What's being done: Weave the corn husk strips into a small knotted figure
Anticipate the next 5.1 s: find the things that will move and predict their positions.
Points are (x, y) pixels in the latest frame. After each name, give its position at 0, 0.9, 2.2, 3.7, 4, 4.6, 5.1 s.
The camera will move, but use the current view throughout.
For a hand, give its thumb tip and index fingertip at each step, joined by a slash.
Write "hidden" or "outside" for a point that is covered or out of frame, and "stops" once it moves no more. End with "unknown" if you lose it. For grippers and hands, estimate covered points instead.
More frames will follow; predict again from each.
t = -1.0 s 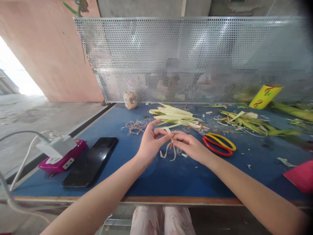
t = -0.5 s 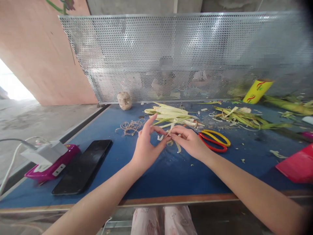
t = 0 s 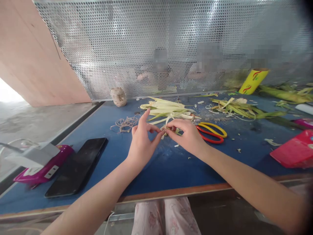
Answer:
knotted corn husk strips: (166, 130) (164, 132) (163, 130) stops
left hand: (162, 133)/(152, 110) (158, 127)/(140, 110) (158, 125)/(135, 109) (155, 123)/(133, 113) (156, 124)/(138, 114) (156, 125)/(144, 115) (157, 127)/(144, 115)
right hand: (167, 130)/(166, 133) (164, 132)/(159, 133) (164, 122)/(169, 128) (166, 135)/(157, 133) (160, 145)/(154, 141) (158, 139)/(158, 141) (161, 137)/(161, 137)

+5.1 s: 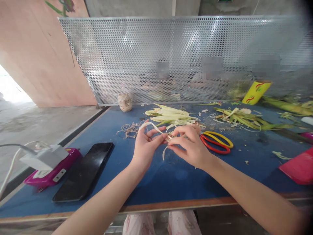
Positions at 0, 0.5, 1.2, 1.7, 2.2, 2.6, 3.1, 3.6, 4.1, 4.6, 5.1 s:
left hand: (167, 135)/(153, 122) (172, 138)/(153, 118) (170, 138)/(154, 117) (170, 136)/(155, 119) (171, 139)/(156, 121) (167, 134)/(149, 119) (166, 138)/(156, 127) (172, 140)/(154, 120) (171, 141)/(152, 117) (174, 141)/(150, 118) (173, 140)/(151, 121)
right hand: (171, 144)/(171, 145) (175, 134)/(176, 136) (174, 134)/(177, 136) (172, 136)/(177, 135) (170, 143)/(169, 138) (171, 144)/(169, 129) (173, 141)/(167, 141) (175, 138)/(174, 139) (173, 138)/(174, 134) (174, 137)/(179, 139) (173, 138)/(177, 142)

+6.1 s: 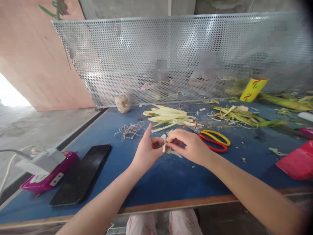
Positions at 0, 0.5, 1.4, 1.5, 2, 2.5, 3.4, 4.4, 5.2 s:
knotted corn husk strips: (166, 144) (170, 144) (173, 145) (173, 146) (173, 143) (171, 142) (170, 141) (173, 138) (170, 138)
left hand: (171, 146)/(151, 124) (174, 148)/(155, 124) (171, 149)/(158, 122) (172, 149)/(158, 122) (170, 146)/(150, 123) (169, 143)/(149, 123) (169, 141)/(153, 126) (173, 153)/(163, 123) (172, 146)/(151, 122)
right hand: (169, 145)/(170, 146) (168, 144)/(169, 134) (169, 140)/(168, 143) (171, 140)/(169, 139) (177, 128)/(168, 129) (176, 141)/(163, 131) (172, 143)/(166, 141) (171, 142)/(171, 125) (167, 148)/(166, 133)

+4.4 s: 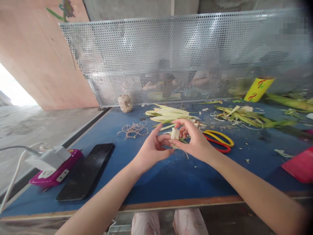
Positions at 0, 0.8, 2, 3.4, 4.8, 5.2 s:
knotted corn husk strips: (176, 137) (172, 138) (177, 134) (170, 142) (170, 138) (170, 139)
left hand: (176, 153)/(165, 122) (174, 145)/(153, 121) (179, 161)/(160, 125) (169, 136)/(157, 124) (170, 138)/(157, 121) (174, 141)/(160, 125)
right hand: (173, 141)/(174, 124) (170, 147)/(168, 132) (176, 133)/(174, 124) (170, 153)/(169, 151) (174, 141)/(166, 132) (174, 140)/(170, 135)

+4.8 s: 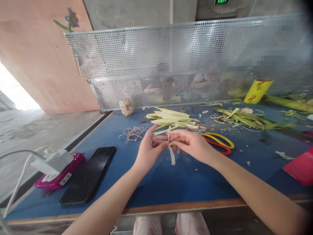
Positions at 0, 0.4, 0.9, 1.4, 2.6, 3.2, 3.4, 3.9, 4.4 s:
knotted corn husk strips: (170, 141) (170, 142) (172, 142) (173, 145) (173, 146) (173, 144) (171, 145) (170, 146) (170, 149)
left hand: (171, 141)/(158, 125) (174, 144)/(161, 128) (176, 144)/(162, 126) (178, 145)/(167, 130) (175, 146)/(160, 128) (175, 149)/(153, 124) (175, 149)/(149, 122) (177, 152)/(144, 121) (177, 154)/(140, 121)
right hand: (175, 144)/(166, 135) (175, 143)/(171, 138) (175, 139)/(173, 141) (171, 141)/(170, 144) (172, 144)/(170, 141) (175, 144)/(170, 140) (171, 148)/(169, 146) (169, 150)/(170, 149) (171, 154)/(168, 151)

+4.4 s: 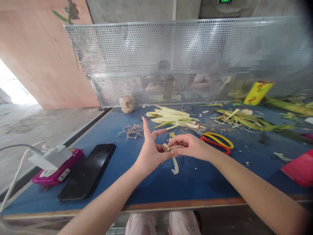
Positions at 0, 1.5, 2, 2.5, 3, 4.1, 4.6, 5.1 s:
knotted corn husk strips: (171, 147) (174, 143) (174, 143) (174, 141) (173, 140) (174, 140) (176, 140) (171, 139)
left hand: (177, 152)/(141, 119) (170, 136)/(155, 123) (174, 139)/(156, 121) (174, 137)/(159, 122) (173, 138)/(153, 120) (171, 135)/(154, 120) (175, 141)/(162, 127) (171, 139)/(159, 127)
right hand: (171, 153)/(169, 149) (173, 147)/(170, 142) (172, 149)/(169, 143) (173, 141)/(177, 135) (173, 143)/(175, 142) (175, 141)/(178, 141) (176, 137)/(175, 131) (180, 147)/(169, 147)

